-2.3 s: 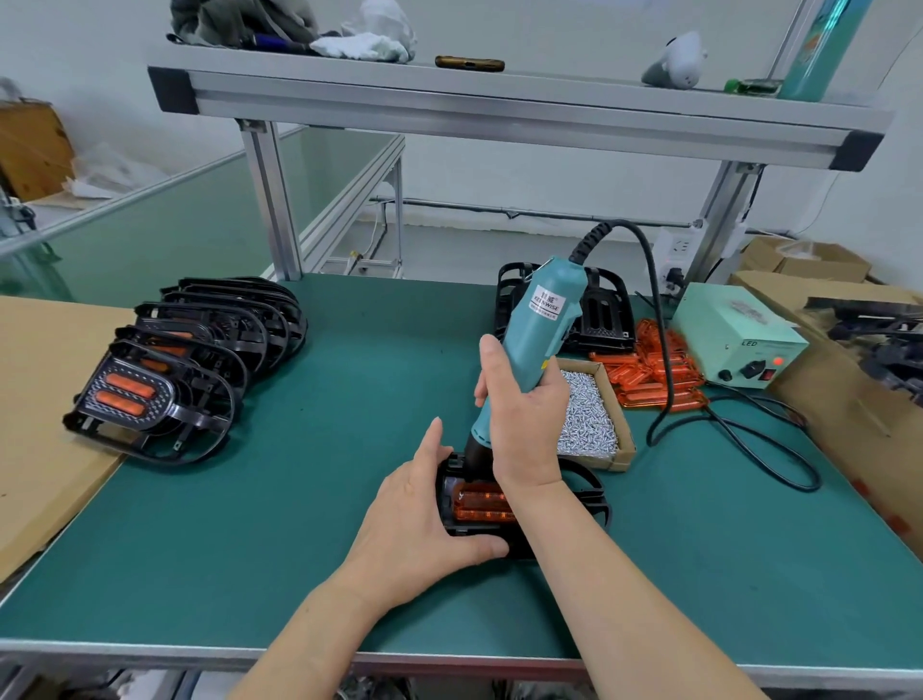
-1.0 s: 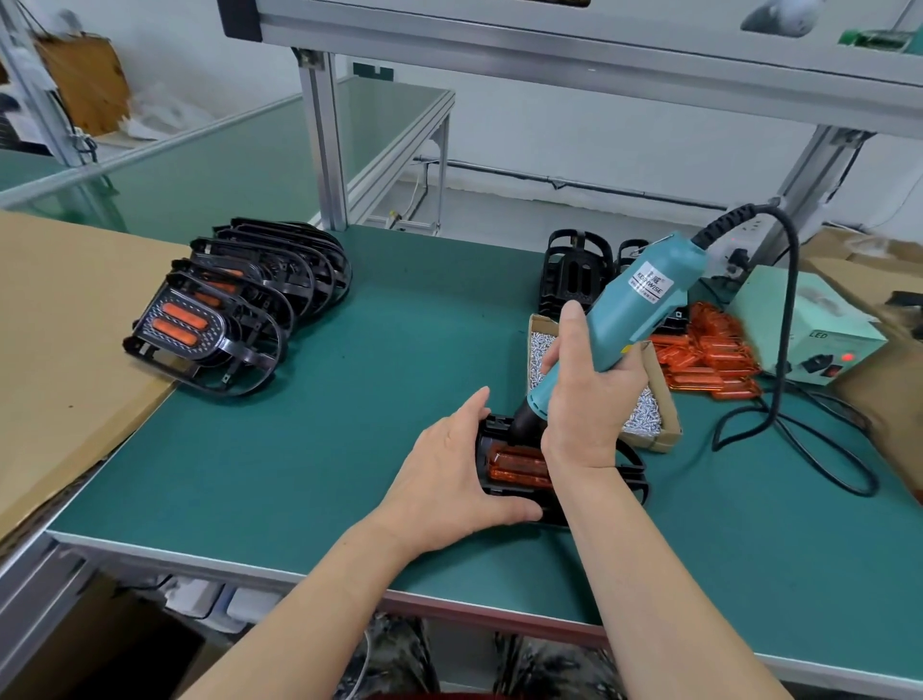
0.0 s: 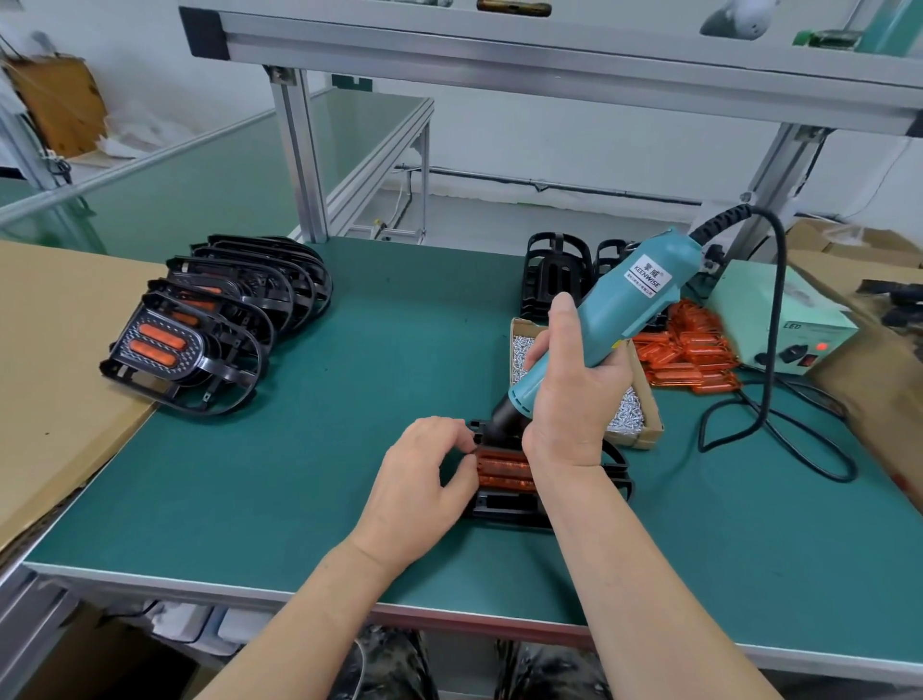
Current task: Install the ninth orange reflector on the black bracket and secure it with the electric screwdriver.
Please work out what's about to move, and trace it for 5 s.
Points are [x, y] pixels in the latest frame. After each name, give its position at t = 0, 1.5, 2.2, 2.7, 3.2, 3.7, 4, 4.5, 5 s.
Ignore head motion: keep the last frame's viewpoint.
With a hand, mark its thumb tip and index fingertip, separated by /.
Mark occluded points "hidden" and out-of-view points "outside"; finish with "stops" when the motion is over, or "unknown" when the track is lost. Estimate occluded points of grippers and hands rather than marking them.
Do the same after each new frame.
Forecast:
teal electric screwdriver: [603, 326] [581, 336] [578, 348] [585, 344] [588, 347] [601, 337] [611, 324] [587, 328] [560, 319]
left hand: [466, 459]/[470, 454] [447, 424]/[450, 434] [438, 421]/[441, 426] [460, 440]/[454, 435] [462, 440]/[460, 434] [490, 467]/[466, 392] [519, 523]/[467, 375] [522, 519]/[460, 374] [522, 515]/[459, 375]
right hand: [559, 297]/[565, 330] [561, 297]/[556, 318] [568, 302]/[562, 323] [571, 304]/[562, 323] [573, 308]/[565, 329] [582, 300]/[582, 328] [572, 296]/[577, 321] [548, 302]/[552, 328] [515, 303]/[526, 330]

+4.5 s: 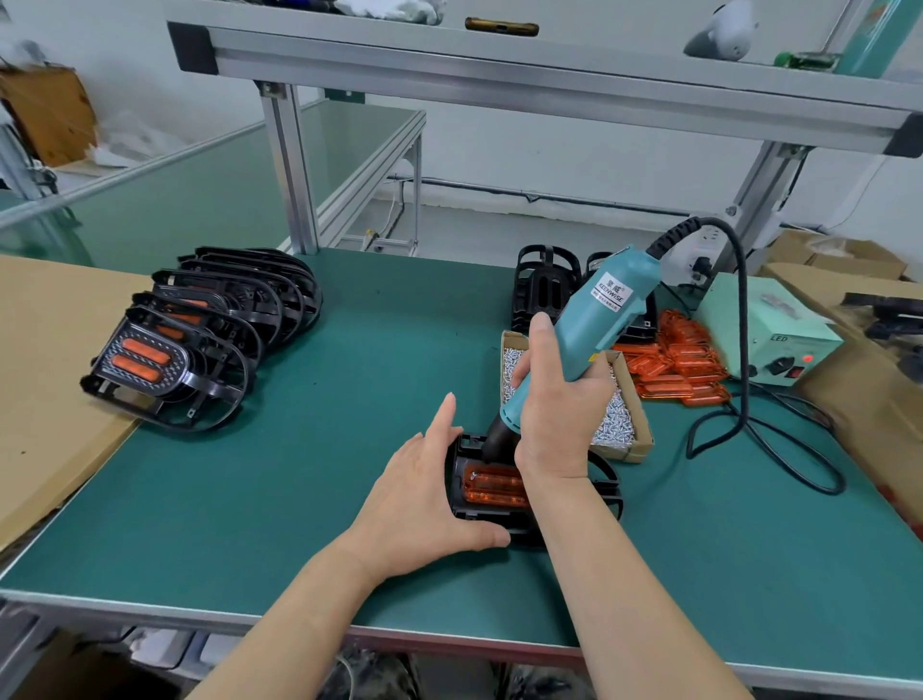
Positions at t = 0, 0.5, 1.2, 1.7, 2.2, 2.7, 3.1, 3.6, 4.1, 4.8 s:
teal electric screwdriver: [575, 343] [548, 335] [545, 340] [628, 306] [598, 389] stops
black bracket with orange reflector: [524, 491] [520, 494] [521, 495] [527, 493] [530, 492] [539, 493] [524, 475] [426, 421] [364, 381] [181, 375]
left hand: [512, 537]/[449, 388] [512, 532]/[449, 389] [511, 530]/[445, 386] [511, 531]/[448, 386] [510, 531]/[448, 389] [512, 557]/[508, 473] [486, 485]/[480, 464] [385, 406]/[359, 374] [343, 423]/[297, 406] [185, 432]/[191, 430]
right hand: [537, 317]/[541, 342] [504, 318]/[515, 345] [500, 325]/[509, 355] [597, 273]/[587, 297] [599, 364]/[597, 370] [606, 400]/[594, 398] [620, 465]/[589, 413] [508, 447]/[487, 416] [441, 424]/[425, 415] [404, 436]/[387, 420]

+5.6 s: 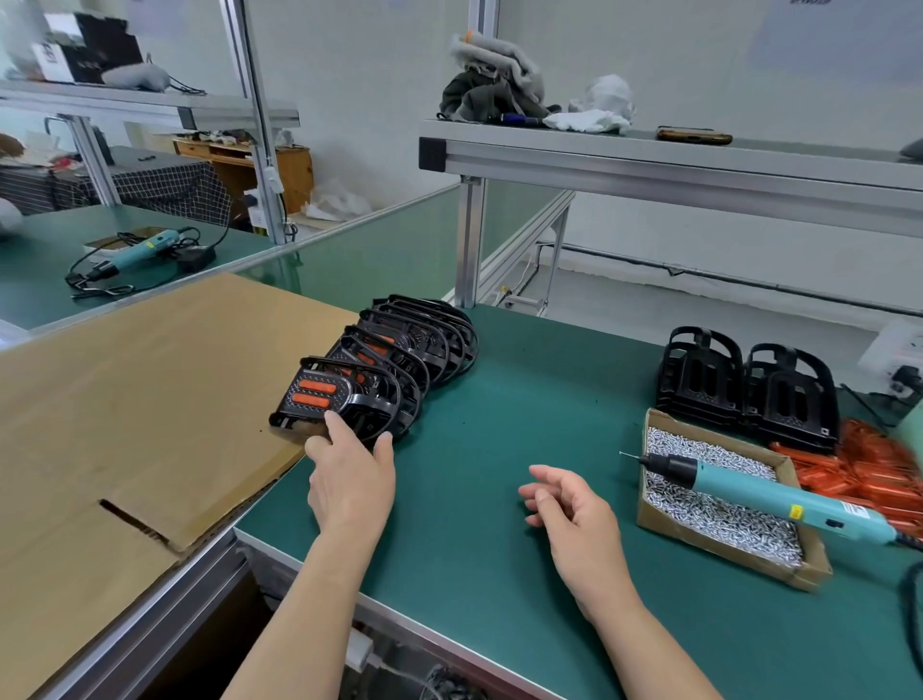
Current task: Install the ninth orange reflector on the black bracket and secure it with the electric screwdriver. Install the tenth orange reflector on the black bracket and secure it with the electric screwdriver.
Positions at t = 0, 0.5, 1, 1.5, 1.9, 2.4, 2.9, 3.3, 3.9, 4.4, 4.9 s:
left hand: [384, 431]/[328, 414] [379, 455]/[344, 453] [414, 458]/[354, 425] [561, 517]/[536, 454] [616, 520]/[601, 459] stops
right hand: [541, 495]/[530, 472] [540, 496]/[527, 474] [544, 495]/[530, 472] [605, 485]/[595, 464] [630, 493]/[624, 473] [678, 431]/[675, 409] [714, 404]/[719, 379] [715, 408]/[726, 386] [727, 421]/[724, 380] [727, 417]/[721, 380] [716, 411]/[722, 371]

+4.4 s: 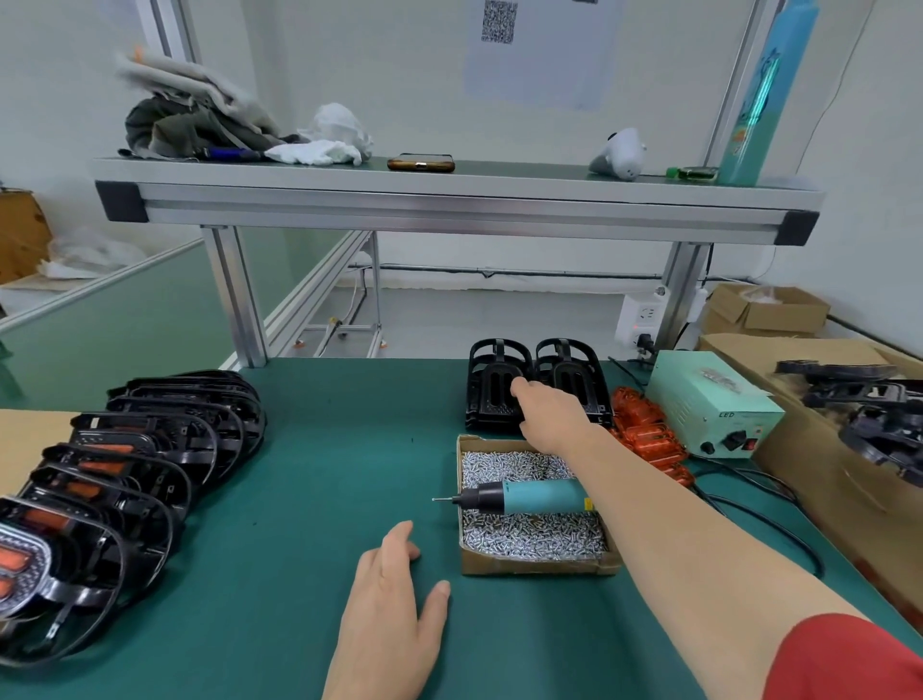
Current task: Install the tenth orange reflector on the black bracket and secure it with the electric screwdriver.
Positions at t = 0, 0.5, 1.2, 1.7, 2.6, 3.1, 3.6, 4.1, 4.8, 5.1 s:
black plastic bracket: [499, 378] [498, 385] [511, 378] [516, 369] [474, 598] [492, 649] outside [484, 640] [481, 649] [484, 648]
left hand: [445, 579]/[411, 517] [443, 577]/[410, 516] [440, 573]/[409, 516] [440, 575]/[406, 517] [401, 556]/[410, 551] [426, 573]/[435, 574] [427, 566]/[438, 551] [434, 567]/[437, 560] [438, 596]/[457, 570] [449, 591]/[458, 570]
right hand: [529, 418]/[518, 385] [520, 416]/[516, 377] [522, 391]/[520, 371] [545, 391]/[542, 394] [545, 592]/[561, 622] [539, 551]/[540, 549] [451, 571]/[467, 587] [538, 604]/[546, 618] [608, 520]/[614, 546] [628, 435]/[616, 429]

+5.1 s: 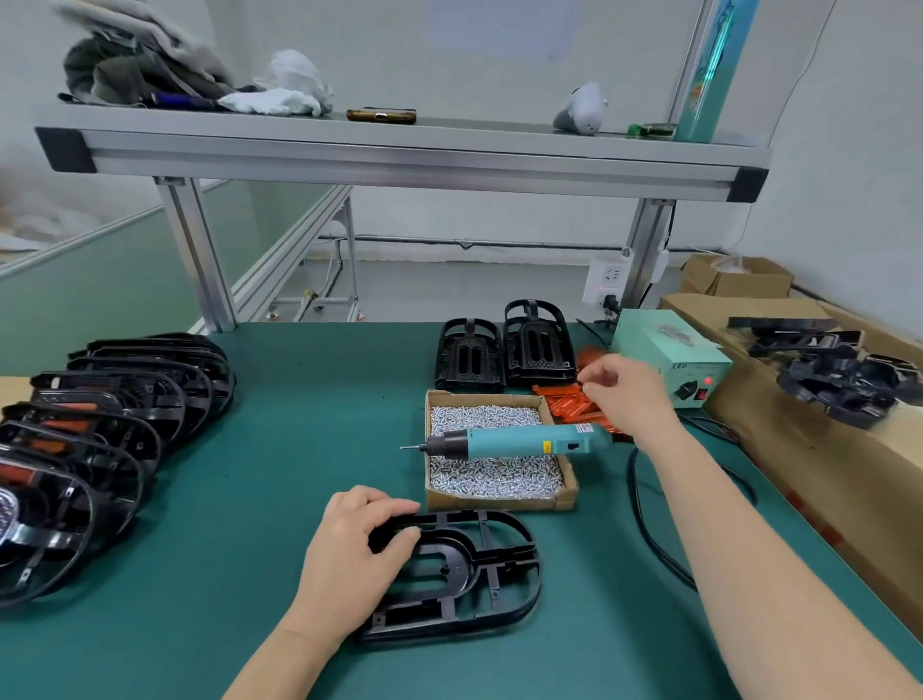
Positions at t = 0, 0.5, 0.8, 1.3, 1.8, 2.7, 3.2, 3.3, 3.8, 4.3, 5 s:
orange reflector: hidden hidden hidden [600, 396] [482, 427] [428, 487] [436, 501] [434, 502] [396, 567] [413, 576] [419, 575]
left hand: [416, 528]/[424, 509] [410, 525]/[420, 514] [410, 524]/[420, 514] [408, 523]/[418, 510] [423, 520]/[411, 484] [424, 521]/[414, 471] [427, 525]/[422, 481] [423, 523]/[422, 481] [357, 505]/[380, 489] [402, 550]/[421, 506] [402, 543]/[403, 488]
right hand: [588, 385]/[576, 380] [589, 403]/[576, 402] [590, 410]/[584, 407] [590, 394]/[586, 391] [516, 436]/[510, 435] [466, 489]/[463, 489] [475, 486]/[465, 477] [471, 490]/[464, 485] [432, 545]/[435, 544] [435, 554]/[439, 554] [511, 438]/[508, 447]

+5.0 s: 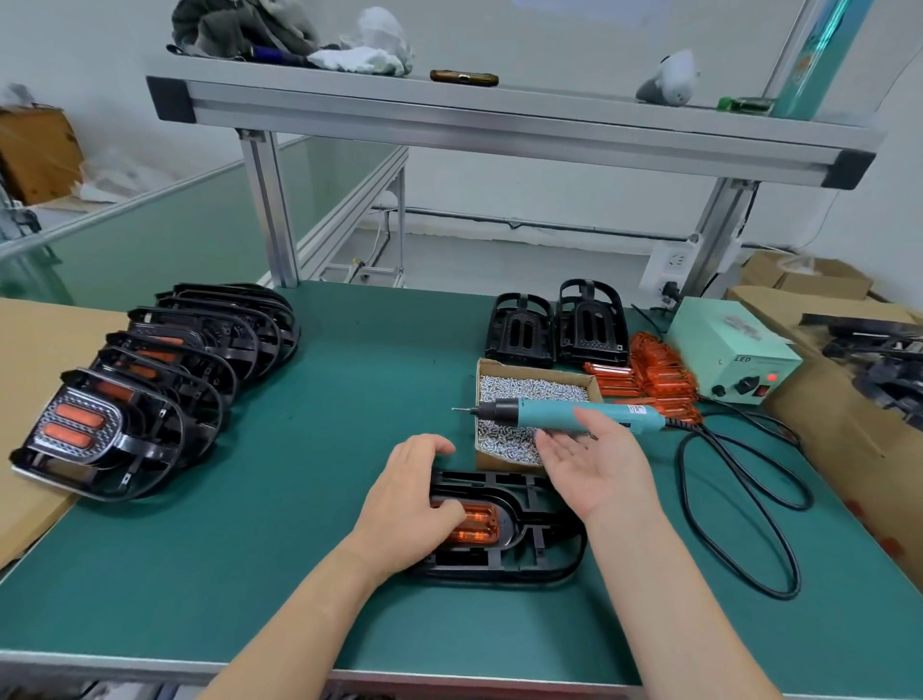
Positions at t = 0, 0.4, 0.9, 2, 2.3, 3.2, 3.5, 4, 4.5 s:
teal electric screwdriver: [570, 416] [574, 411] [605, 414] [601, 397] [599, 397] [584, 413] [575, 423] [573, 417] [594, 405]
left hand: [449, 497]/[453, 446] [446, 493]/[453, 449] [466, 411]/[479, 396] [503, 411]/[514, 413] [488, 462]/[504, 442] [467, 511]/[477, 497] [456, 515]/[463, 499] [459, 499]/[488, 472] [480, 504]/[480, 413]
right hand: [563, 411]/[556, 421] [573, 390]/[559, 399] [597, 370]/[589, 388] [586, 354]/[574, 363] [589, 345]/[573, 361] [568, 362]/[571, 377] [560, 371]/[562, 386] [558, 370]/[561, 385] [579, 359]/[580, 374]

